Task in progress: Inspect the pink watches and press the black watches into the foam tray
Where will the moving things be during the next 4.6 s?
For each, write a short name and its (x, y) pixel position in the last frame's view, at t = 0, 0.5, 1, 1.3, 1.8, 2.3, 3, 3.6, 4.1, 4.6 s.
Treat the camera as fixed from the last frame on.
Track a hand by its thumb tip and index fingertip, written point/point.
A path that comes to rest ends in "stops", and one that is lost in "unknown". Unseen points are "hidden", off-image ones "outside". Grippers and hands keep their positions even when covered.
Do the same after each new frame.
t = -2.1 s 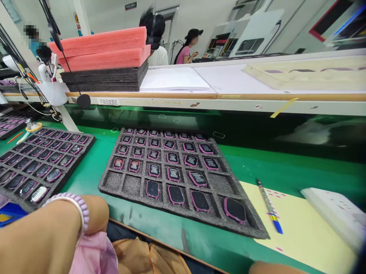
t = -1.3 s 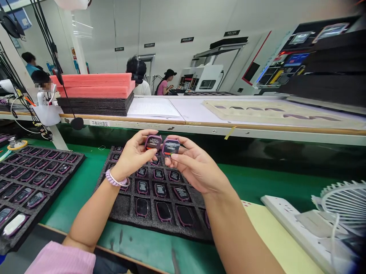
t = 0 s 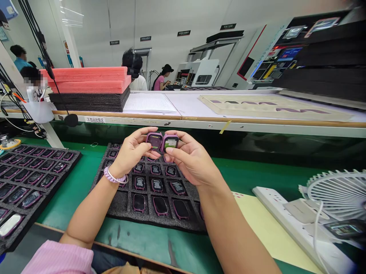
pink smartwatch with black screen: (154, 142) (153, 138) (150, 136) (150, 136) (151, 136) (150, 135) (144, 132) (144, 131) (144, 131) (148, 135)
pink smartwatch with black screen: (170, 143) (173, 141) (178, 137) (179, 138) (180, 138) (177, 137) (179, 135) (178, 136) (179, 137) (176, 138)
left hand: (153, 146)/(157, 129) (153, 147)/(155, 125) (153, 146)/(151, 121) (154, 147)/(152, 123) (153, 146)/(153, 123) (153, 145)/(153, 122) (152, 141)/(146, 118) (151, 140)/(143, 116) (153, 139)/(145, 116) (157, 143)/(149, 122)
right hand: (164, 149)/(166, 135) (169, 147)/(170, 132) (175, 144)/(175, 126) (174, 142)/(175, 126) (173, 144)/(175, 127) (174, 146)/(175, 126) (177, 144)/(177, 124) (176, 143)/(175, 124) (176, 143)/(175, 124) (175, 143)/(171, 126)

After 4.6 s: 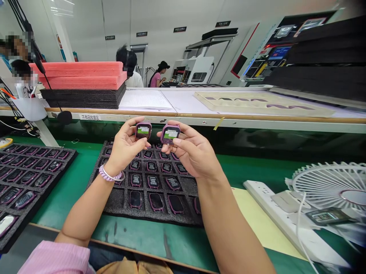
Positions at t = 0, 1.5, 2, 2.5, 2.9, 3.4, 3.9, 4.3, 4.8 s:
pink smartwatch with black screen: (143, 132) (129, 124) (117, 150) (110, 165) (105, 174) (99, 193) stops
pink smartwatch with black screen: (170, 135) (197, 134) (192, 153) (189, 164) (187, 170) (194, 187) (174, 182) stops
pink smartwatch with black screen: (135, 199) (135, 199) (135, 199) (135, 199) (135, 199) (135, 199) (135, 199) (129, 189) (97, 178)
pink smartwatch with black screen: (156, 202) (156, 202) (156, 202) (156, 202) (156, 202) (156, 202) (156, 202) (157, 198) (157, 183)
left hand: (152, 139)/(144, 119) (135, 131)/(134, 113) unknown
right hand: (170, 140)/(166, 123) (191, 138)/(189, 120) unknown

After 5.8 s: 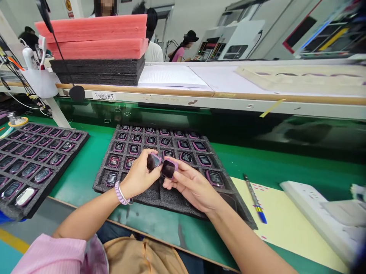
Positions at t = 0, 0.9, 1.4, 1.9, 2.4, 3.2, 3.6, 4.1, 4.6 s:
pink smartwatch with black screen: (154, 161) (154, 163) (154, 164) (155, 164) (155, 164) (155, 164) (155, 164) (153, 161) (161, 164)
pink smartwatch with black screen: (168, 169) (171, 169) (171, 171) (171, 171) (170, 171) (171, 172) (171, 172) (172, 166) (177, 167)
right hand: (174, 172)/(164, 158) (177, 174)/(165, 158) (176, 176)/(164, 160) (177, 176)/(165, 160) (177, 177)/(165, 161) (177, 177)/(167, 161) (177, 177)/(167, 161) (178, 168)/(167, 155) (178, 169)/(172, 158)

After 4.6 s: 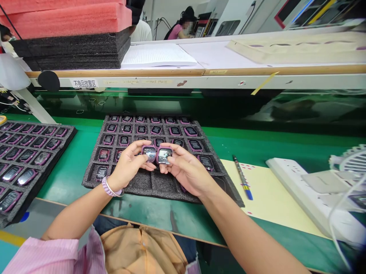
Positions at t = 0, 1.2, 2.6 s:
left hand: (150, 157)/(149, 143) (153, 161)/(151, 149) (153, 160)/(155, 150)

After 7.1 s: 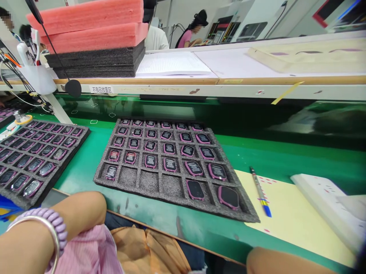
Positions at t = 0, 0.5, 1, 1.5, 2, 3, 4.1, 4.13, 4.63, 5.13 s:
pink smartwatch with black screen: hidden hidden (166, 107) (175, 108) (185, 114) (174, 104) (171, 101) (172, 100) (177, 104) (181, 107)
pink smartwatch with black screen: hidden hidden hidden (205, 114) (214, 115) (207, 109) (213, 106) (212, 107) (210, 110) (210, 113)

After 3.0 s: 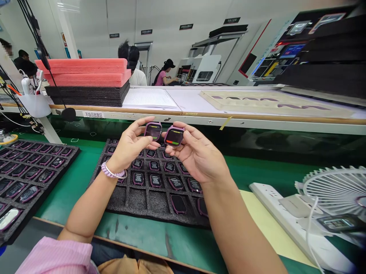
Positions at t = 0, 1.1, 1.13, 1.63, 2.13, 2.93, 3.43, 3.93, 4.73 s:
pink smartwatch with black screen: (153, 132) (150, 130) (151, 129) (154, 132) (157, 134) hidden hidden (127, 122) (135, 169)
pink smartwatch with black screen: (174, 136) (178, 134) (177, 135) (176, 137) (176, 139) hidden hidden (192, 137) (159, 172)
left hand: (155, 138)/(154, 117) (160, 138)/(154, 117) (160, 139)/(154, 117) (162, 141)/(156, 122) (163, 139)/(159, 124) unknown
right hand: (182, 131)/(174, 124) (174, 143)/(176, 124) stops

